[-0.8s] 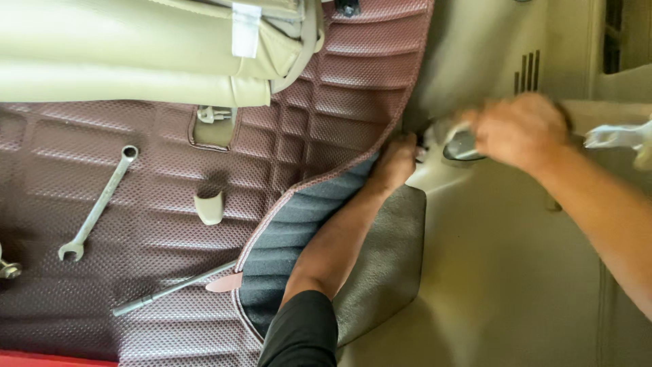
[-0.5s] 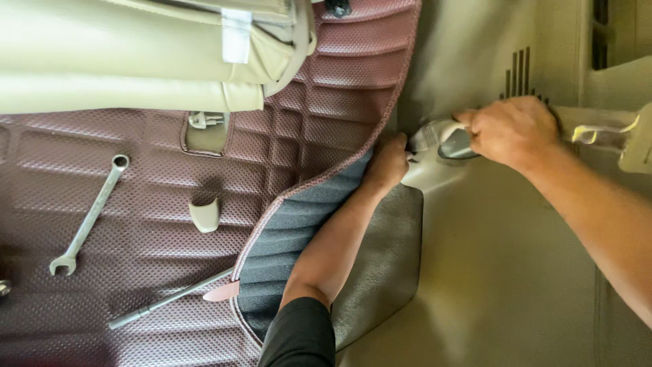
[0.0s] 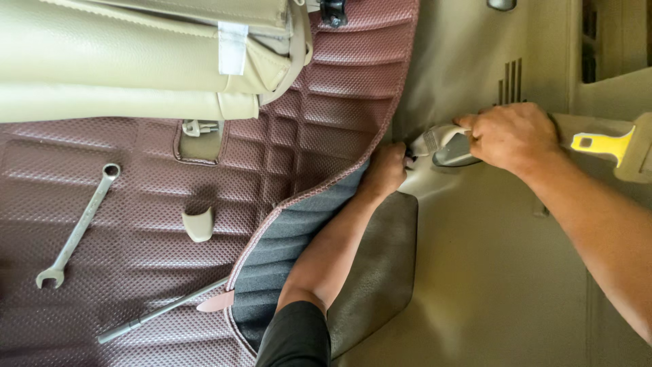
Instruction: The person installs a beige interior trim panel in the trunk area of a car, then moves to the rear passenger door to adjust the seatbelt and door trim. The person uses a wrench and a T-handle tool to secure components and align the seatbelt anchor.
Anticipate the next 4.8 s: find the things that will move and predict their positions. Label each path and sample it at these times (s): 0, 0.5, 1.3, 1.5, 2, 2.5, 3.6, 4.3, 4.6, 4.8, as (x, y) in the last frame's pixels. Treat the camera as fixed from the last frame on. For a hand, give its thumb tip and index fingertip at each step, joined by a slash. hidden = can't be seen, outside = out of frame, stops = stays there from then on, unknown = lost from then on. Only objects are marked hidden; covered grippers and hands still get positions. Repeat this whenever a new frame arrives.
beige seatbelt with metal anchor: (560, 128) (563, 128) (566, 125) (566, 122) (567, 125) (542, 176) (526, 193) (532, 195) (547, 206) (544, 200)
left hand: (406, 159)/(404, 158) (406, 157)/(402, 156) (407, 153)/(403, 155) (405, 154)/(404, 154) (400, 161)/(408, 154) (394, 122)/(394, 121) (401, 120)/(411, 120) (400, 122)/(406, 113) (409, 154)/(404, 148) (411, 153)/(407, 152)
right hand: (473, 137)/(456, 123) (475, 136)/(463, 123) (482, 136)/(467, 121) (476, 136)/(459, 122) (477, 140)/(470, 125) (416, 179)/(414, 150) (404, 160)/(398, 147) (404, 162)/(397, 146) (411, 178)/(420, 157) (415, 170)/(420, 153)

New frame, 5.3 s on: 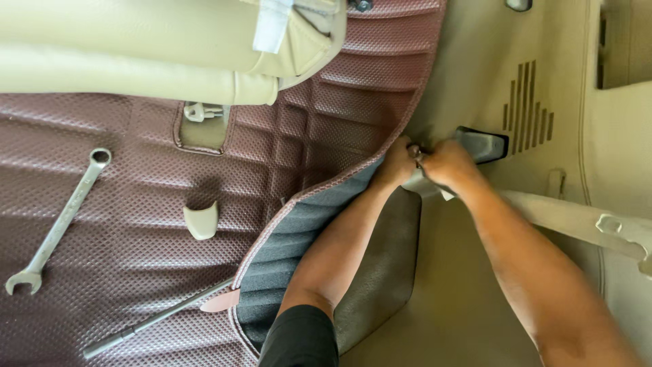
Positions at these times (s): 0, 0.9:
beige seatbelt with metal anchor: (545, 212) (553, 196)
right hand: (419, 160)/(430, 165) (425, 148)/(432, 152)

